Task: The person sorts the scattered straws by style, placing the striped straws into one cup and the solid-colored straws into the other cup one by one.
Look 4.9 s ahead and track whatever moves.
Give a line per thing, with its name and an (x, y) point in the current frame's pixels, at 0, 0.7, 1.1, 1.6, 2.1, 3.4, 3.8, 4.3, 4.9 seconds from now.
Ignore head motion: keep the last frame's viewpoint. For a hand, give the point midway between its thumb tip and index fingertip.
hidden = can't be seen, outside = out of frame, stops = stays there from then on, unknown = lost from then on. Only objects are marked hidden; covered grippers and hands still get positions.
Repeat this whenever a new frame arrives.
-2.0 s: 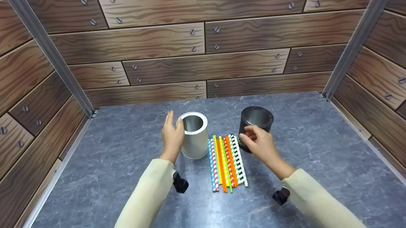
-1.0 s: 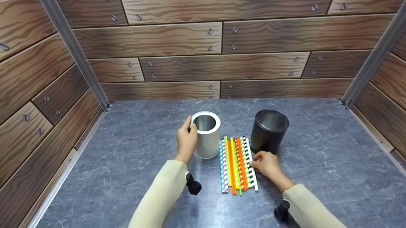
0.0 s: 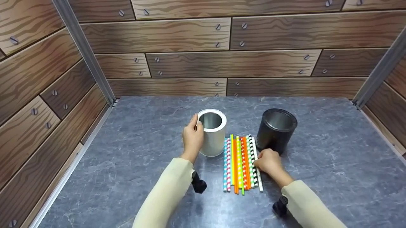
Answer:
pale patterned white straw: (257, 163) (258, 164) (257, 164) (253, 156) (249, 138) (237, 93) (233, 95) (229, 105) (225, 113)
right hand: (264, 165) (261, 165) (262, 164) (257, 158) (254, 139) (242, 100) (237, 103) (234, 110) (232, 117)

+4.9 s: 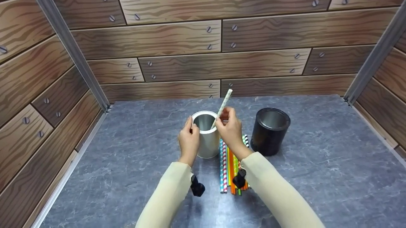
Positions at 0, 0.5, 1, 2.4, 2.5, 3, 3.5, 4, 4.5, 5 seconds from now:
pale patterned white straw: (219, 114) (211, 126) stops
black and white striped straw: (249, 161) (249, 161) (249, 161) (249, 161) (249, 161) (252, 160) (249, 157) (244, 149) (243, 133) (241, 113)
right hand: (226, 118) (226, 118) (238, 119) (253, 161) (253, 161) (255, 163) (253, 160) (249, 150) (247, 136) (244, 119)

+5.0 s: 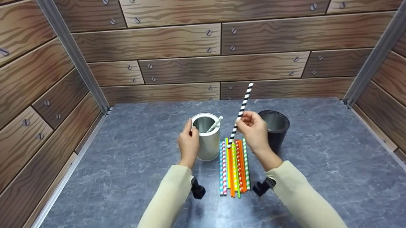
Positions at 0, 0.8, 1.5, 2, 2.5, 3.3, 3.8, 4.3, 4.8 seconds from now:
black and white striped straw: (240, 115) (232, 101) (228, 107) (222, 116) (219, 120) (212, 128) stops
right hand: (243, 121) (234, 111) (231, 114) (227, 120) (225, 123) (226, 123) (238, 123) (245, 132) (247, 143)

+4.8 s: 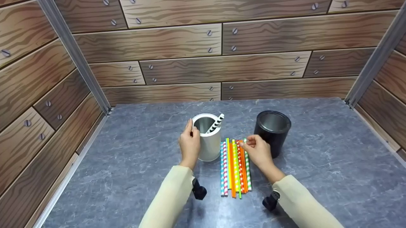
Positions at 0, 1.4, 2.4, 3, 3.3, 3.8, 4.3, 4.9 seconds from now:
green and white striped straw: (247, 165) (247, 165) (248, 164) (243, 160) (241, 153) (238, 140) (236, 124) (234, 109)
right hand: (248, 144) (251, 162) (251, 162) (247, 158) (246, 151) (244, 139) (242, 126) (239, 114)

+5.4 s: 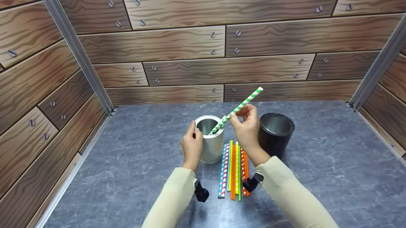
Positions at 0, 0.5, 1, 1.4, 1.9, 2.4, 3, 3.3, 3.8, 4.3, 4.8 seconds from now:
green and white striped straw: (236, 110) (228, 117) (222, 123) (219, 128) (214, 130) stops
right hand: (240, 115) (235, 120) (231, 124) (231, 126) (234, 126) (245, 136) (247, 155) (249, 160) (246, 163) stops

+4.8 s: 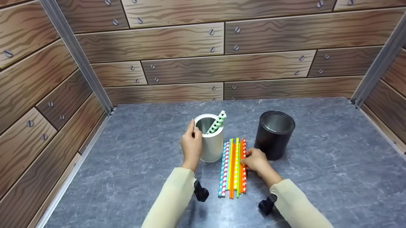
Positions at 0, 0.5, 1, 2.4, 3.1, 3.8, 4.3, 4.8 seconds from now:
red and white patterned straw: (244, 166) (245, 166) (245, 165) (241, 132) (239, 111) (233, 107) (226, 117) (222, 123)
right hand: (247, 161) (248, 162) (248, 160) (245, 128) (243, 111) (238, 110) (234, 116) (229, 121)

